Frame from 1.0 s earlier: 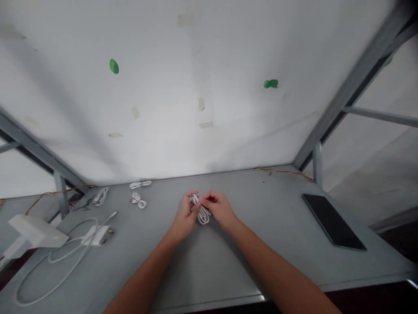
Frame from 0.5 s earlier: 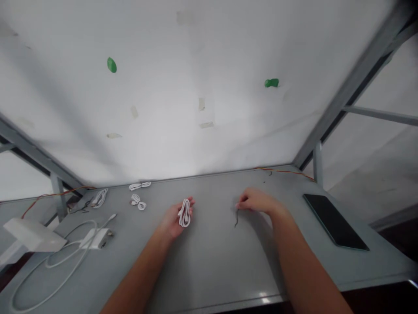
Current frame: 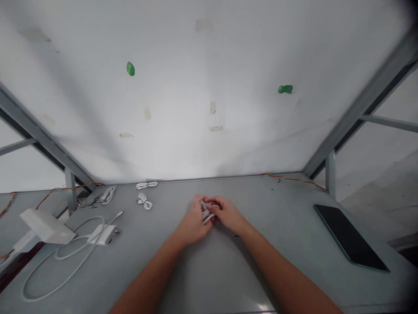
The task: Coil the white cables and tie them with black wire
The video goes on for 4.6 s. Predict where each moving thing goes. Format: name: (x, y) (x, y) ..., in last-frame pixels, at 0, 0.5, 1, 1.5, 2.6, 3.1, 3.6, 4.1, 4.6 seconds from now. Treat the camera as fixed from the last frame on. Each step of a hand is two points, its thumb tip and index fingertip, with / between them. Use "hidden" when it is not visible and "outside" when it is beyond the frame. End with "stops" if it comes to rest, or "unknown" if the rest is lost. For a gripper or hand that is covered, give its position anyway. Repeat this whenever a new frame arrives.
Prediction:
white cable: (208, 215) (256, 187) (261, 191) stops
white cable: (147, 185) (154, 182) (202, 202) (202, 202) (206, 219) (195, 214) (194, 216) (201, 219) (195, 215)
black wire tie: (148, 184) (174, 191) (209, 200) (208, 202) (212, 210) (212, 200) (215, 204) (224, 224) (245, 219)
right hand: (207, 203)/(205, 204) (256, 186)/(255, 187) (212, 197)/(213, 212) (211, 202)/(211, 206) (216, 209)/(212, 209) (222, 200)/(216, 201) (224, 202)/(219, 204) (243, 227)/(236, 230) (249, 217)/(250, 220)

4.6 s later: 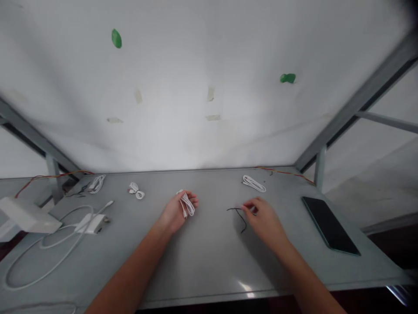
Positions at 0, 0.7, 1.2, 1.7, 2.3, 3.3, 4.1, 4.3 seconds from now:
white cable: (187, 204) (242, 183) (247, 188) stops
white cable: (136, 191) (133, 187) (190, 185) (199, 191) (196, 193) (200, 192) (196, 190) (196, 191)
black wire tie: (236, 208) (246, 209) stops
black wire tie: (136, 192) (165, 189) (191, 186) (198, 194) (196, 194) (197, 196) (194, 193) (195, 193)
left hand: (189, 189)/(191, 193) (139, 188)/(125, 191) (190, 186)/(194, 184) (197, 191)/(200, 189) (200, 194)/(199, 195) (192, 196)/(196, 194) (192, 191)/(193, 190) (195, 191)/(196, 190)
right hand: (240, 207)/(241, 209) (243, 187)/(245, 185) (205, 192)/(202, 194) (199, 194)/(197, 198) (200, 198)/(198, 200) (202, 199)/(199, 201) (198, 195)/(196, 199) (199, 195)/(197, 200)

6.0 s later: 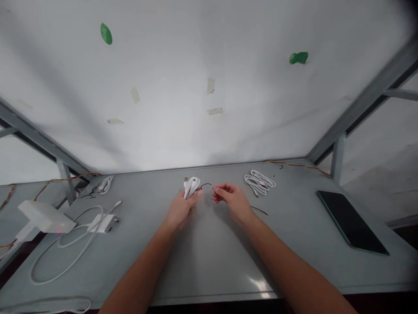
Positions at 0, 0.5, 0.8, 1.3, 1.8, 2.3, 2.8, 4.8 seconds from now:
white cable: (191, 188) (194, 188) (188, 187) (198, 192) (168, 181) (189, 187) (181, 185) (188, 189)
black wire tie: (206, 184) (207, 185) (203, 187) (205, 198) (183, 186) (199, 196) (194, 192) (240, 200)
left hand: (203, 191)/(200, 192) (203, 190)/(204, 193) (200, 188)/(199, 193) (205, 195)/(201, 198) (180, 184)/(177, 189) (196, 193)/(191, 197) (189, 190)/(184, 193) (195, 190)/(194, 197)
right hand: (213, 188)/(214, 191) (212, 188)/(216, 191) (209, 194)/(211, 195) (208, 201)/(204, 204) (213, 201)/(211, 204) (205, 198)/(205, 208) (211, 194)/(210, 199) (248, 212)/(251, 221)

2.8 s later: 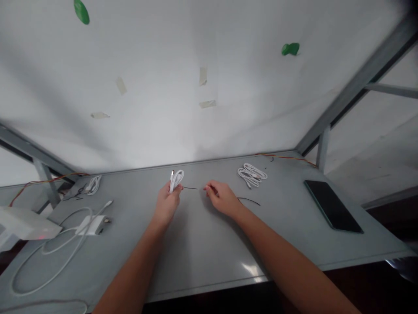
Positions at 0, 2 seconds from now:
white cable: (176, 181) (183, 185)
black wire tie: (189, 188) (235, 193)
left hand: (184, 185)/(179, 189) (190, 185)/(189, 192)
right hand: (206, 188)/(205, 194) (243, 203)/(246, 212)

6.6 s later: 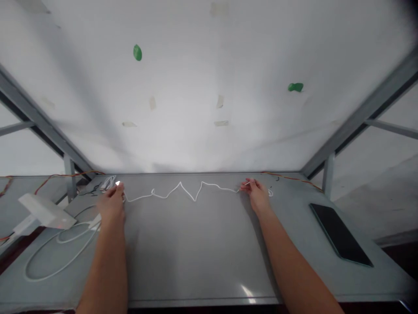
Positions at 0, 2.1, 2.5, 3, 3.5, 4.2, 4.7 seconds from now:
white cable: (182, 187) (204, 209) (199, 218) (198, 211) (194, 209) (206, 196) (199, 206)
right hand: (249, 175)/(247, 180) (201, 202)/(203, 204) (203, 212)/(189, 207) (210, 202)/(206, 186) (207, 200)/(202, 204) (247, 177)/(242, 179) (221, 191)/(215, 192)

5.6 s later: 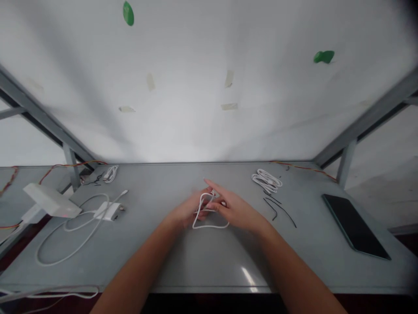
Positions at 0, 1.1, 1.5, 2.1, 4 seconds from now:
white cable: (204, 209) (201, 194) (211, 194) (212, 186) (214, 190)
left hand: (214, 189)/(213, 201) (204, 185)/(207, 188) (214, 192)/(215, 186) (211, 190)/(212, 182) (210, 187)/(211, 187)
right hand: (208, 205)/(203, 181) (215, 198)/(212, 194) (212, 189)/(214, 188) (215, 179)/(216, 186) (231, 189)/(232, 189)

